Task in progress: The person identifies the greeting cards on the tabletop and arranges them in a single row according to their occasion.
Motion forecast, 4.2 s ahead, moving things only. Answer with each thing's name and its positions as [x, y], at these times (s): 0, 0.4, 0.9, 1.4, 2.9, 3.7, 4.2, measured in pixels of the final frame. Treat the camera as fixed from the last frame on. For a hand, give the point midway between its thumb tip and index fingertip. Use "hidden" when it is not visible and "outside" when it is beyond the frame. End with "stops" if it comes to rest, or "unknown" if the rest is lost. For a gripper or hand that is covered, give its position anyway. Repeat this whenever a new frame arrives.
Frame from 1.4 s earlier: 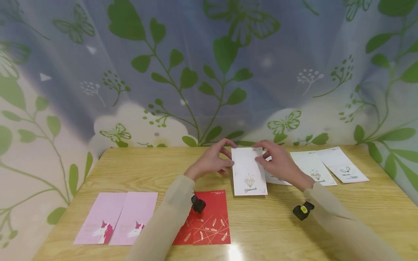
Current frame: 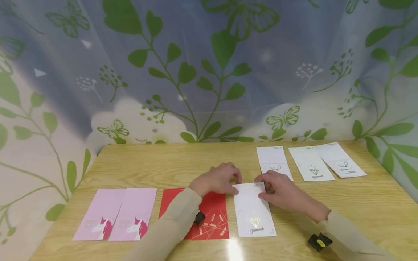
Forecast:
white card with gold diamond: [311, 163] [311, 163] [311, 163] [311, 163] [312, 162] [308, 169] [309, 173]
left hand: [237, 185] [236, 187] [236, 187] [236, 187] [276, 164] [269, 164] [285, 156]
right hand: [256, 186] [256, 200] [255, 202] [255, 201] [306, 158] [301, 161] [306, 159]

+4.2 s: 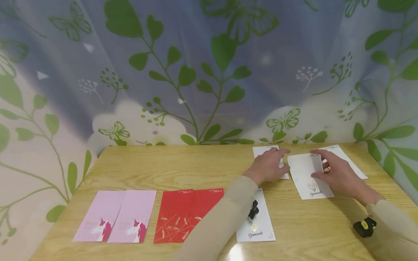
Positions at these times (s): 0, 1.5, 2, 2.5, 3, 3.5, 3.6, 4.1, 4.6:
white card with gold diamond: [310, 176] [303, 196] [295, 209] [289, 211] [288, 213] stops
left hand: [285, 158] [282, 171] [270, 181] [253, 201] [253, 203] [252, 204] [252, 204] [257, 188] [260, 158]
right hand: [307, 162] [303, 177] [292, 188] [285, 191] [283, 194] [281, 202] [281, 203] [285, 193] [280, 172]

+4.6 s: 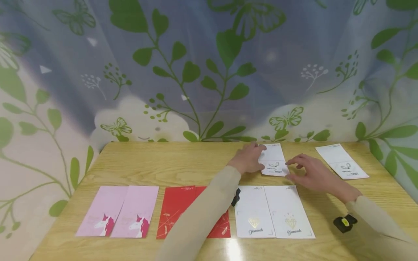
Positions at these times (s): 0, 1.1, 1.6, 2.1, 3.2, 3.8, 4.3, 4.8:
white card with winged heart design: [273, 159] [279, 156] [295, 151] [308, 165] [333, 206] [330, 211] stops
left hand: [262, 156] [268, 140] [279, 133] [290, 145] [306, 182] [305, 186] stops
right hand: [283, 170] [284, 152] [299, 148] [311, 159] [328, 191] [326, 201] [326, 202] [330, 196]

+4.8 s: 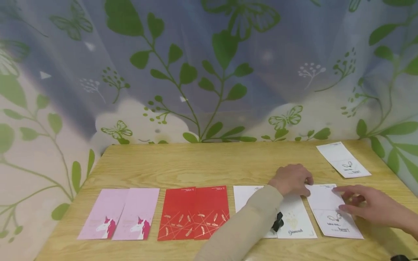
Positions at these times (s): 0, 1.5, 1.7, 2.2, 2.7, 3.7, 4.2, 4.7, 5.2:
white card with winged heart design: [343, 159] [341, 160] [341, 162] [333, 156] [331, 153] [366, 179] [372, 203] [371, 210] [372, 213]
left hand: [305, 186] [310, 158] [311, 159] [306, 154] [305, 148] [326, 173] [318, 205] stops
right hand: [331, 195] [325, 149] [324, 152] [329, 138] [329, 131] [366, 159] [364, 179] [361, 192] [354, 199]

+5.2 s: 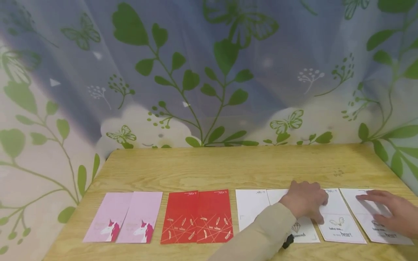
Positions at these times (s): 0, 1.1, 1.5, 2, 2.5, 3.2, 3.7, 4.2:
right hand: [357, 203] [349, 206] [352, 207] stops

